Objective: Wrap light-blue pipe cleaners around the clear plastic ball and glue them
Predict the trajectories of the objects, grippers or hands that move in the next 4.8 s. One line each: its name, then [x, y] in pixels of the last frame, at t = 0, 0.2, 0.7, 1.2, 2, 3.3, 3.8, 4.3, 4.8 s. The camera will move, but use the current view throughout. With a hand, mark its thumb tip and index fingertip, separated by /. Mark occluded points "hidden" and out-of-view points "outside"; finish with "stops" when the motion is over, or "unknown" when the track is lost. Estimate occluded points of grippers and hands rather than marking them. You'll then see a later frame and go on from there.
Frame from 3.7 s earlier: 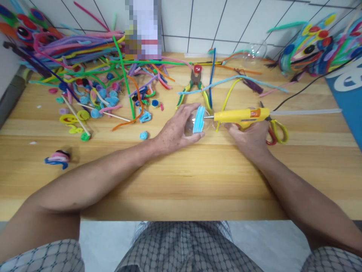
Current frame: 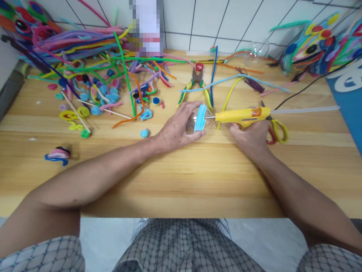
yellow hot glue gun: [245, 116] [247, 114] [247, 116] [246, 115] [246, 115] [305, 103] [307, 105] stops
long light-blue pipe cleaner: [235, 76] [235, 76] [235, 76] [235, 76] [235, 76] [235, 76] [235, 76] [240, 70] [242, 47]
right hand: [231, 125]/[234, 123] [230, 123]/[233, 125] [230, 125]/[236, 122] [230, 124]/[234, 122] [230, 124]/[237, 121] [290, 115]/[301, 112] [233, 105]/[233, 102] [199, 76]/[206, 79] [202, 85]/[210, 92]

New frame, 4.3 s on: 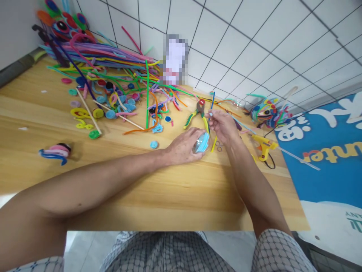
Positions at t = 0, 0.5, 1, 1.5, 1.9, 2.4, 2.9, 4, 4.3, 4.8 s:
long light-blue pipe cleaner: [231, 114] [237, 104] [240, 106] [237, 104] [229, 113] stops
right hand: [207, 111]/[209, 114] [214, 121]/[214, 125] [211, 127]/[212, 128] [217, 124]/[219, 133] [202, 147]/[208, 140] [202, 146]/[209, 140] [204, 146]/[209, 140] [202, 147]/[209, 141] [201, 147]/[208, 141] [199, 147]/[208, 141]

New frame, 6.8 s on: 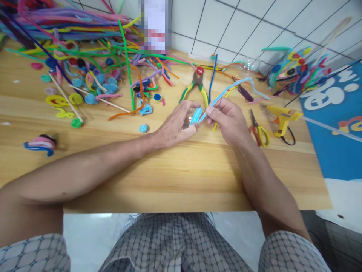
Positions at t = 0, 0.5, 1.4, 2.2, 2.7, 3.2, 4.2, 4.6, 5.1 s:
long light-blue pipe cleaner: [239, 82] [240, 84] [236, 83] [231, 87] [230, 93] [231, 93] [233, 93] [234, 95] [237, 95]
left hand: [194, 128]/[199, 110] [195, 128]/[200, 110] [198, 125]/[200, 111] [196, 125]/[199, 111] [197, 125]/[199, 112] [196, 127]/[199, 111] [200, 123]/[199, 110] [200, 120]/[197, 109] [199, 120]/[197, 110]
right hand: [202, 105]/[208, 112] [198, 111]/[206, 114] [195, 115]/[204, 114] [204, 112]/[209, 93] [202, 112]/[204, 113] [199, 114]/[203, 113] [198, 117]/[199, 114] [200, 117]/[198, 112] [188, 131]/[195, 112]

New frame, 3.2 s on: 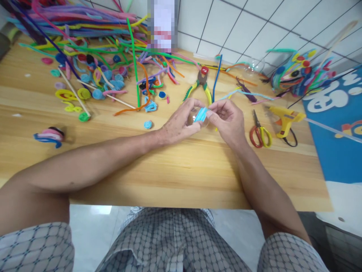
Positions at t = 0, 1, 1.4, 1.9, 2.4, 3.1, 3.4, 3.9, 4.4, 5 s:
left hand: [199, 125]/[203, 110] [204, 121]/[203, 109] [205, 118]/[202, 108] [204, 117]/[201, 108] stops
right hand: [204, 112]/[207, 111] [202, 115]/[203, 112] [204, 115]/[202, 110] [191, 129]/[199, 110] [191, 130]/[197, 110] [191, 131]/[198, 110] [191, 131]/[198, 110] [192, 129]/[198, 109] [191, 131]/[197, 111] [193, 128]/[196, 110]

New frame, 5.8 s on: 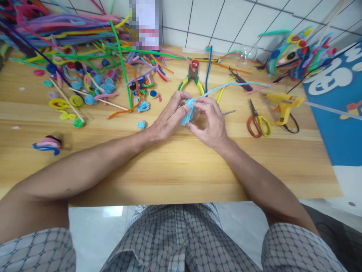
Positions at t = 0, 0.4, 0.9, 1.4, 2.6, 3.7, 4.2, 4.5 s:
left hand: [188, 107]/[192, 102] [192, 112]/[192, 101] [191, 112]/[192, 101] [191, 109]/[191, 103] [191, 112]/[192, 101] [192, 114]/[190, 102] [190, 111]/[190, 103] [189, 111]/[190, 104]

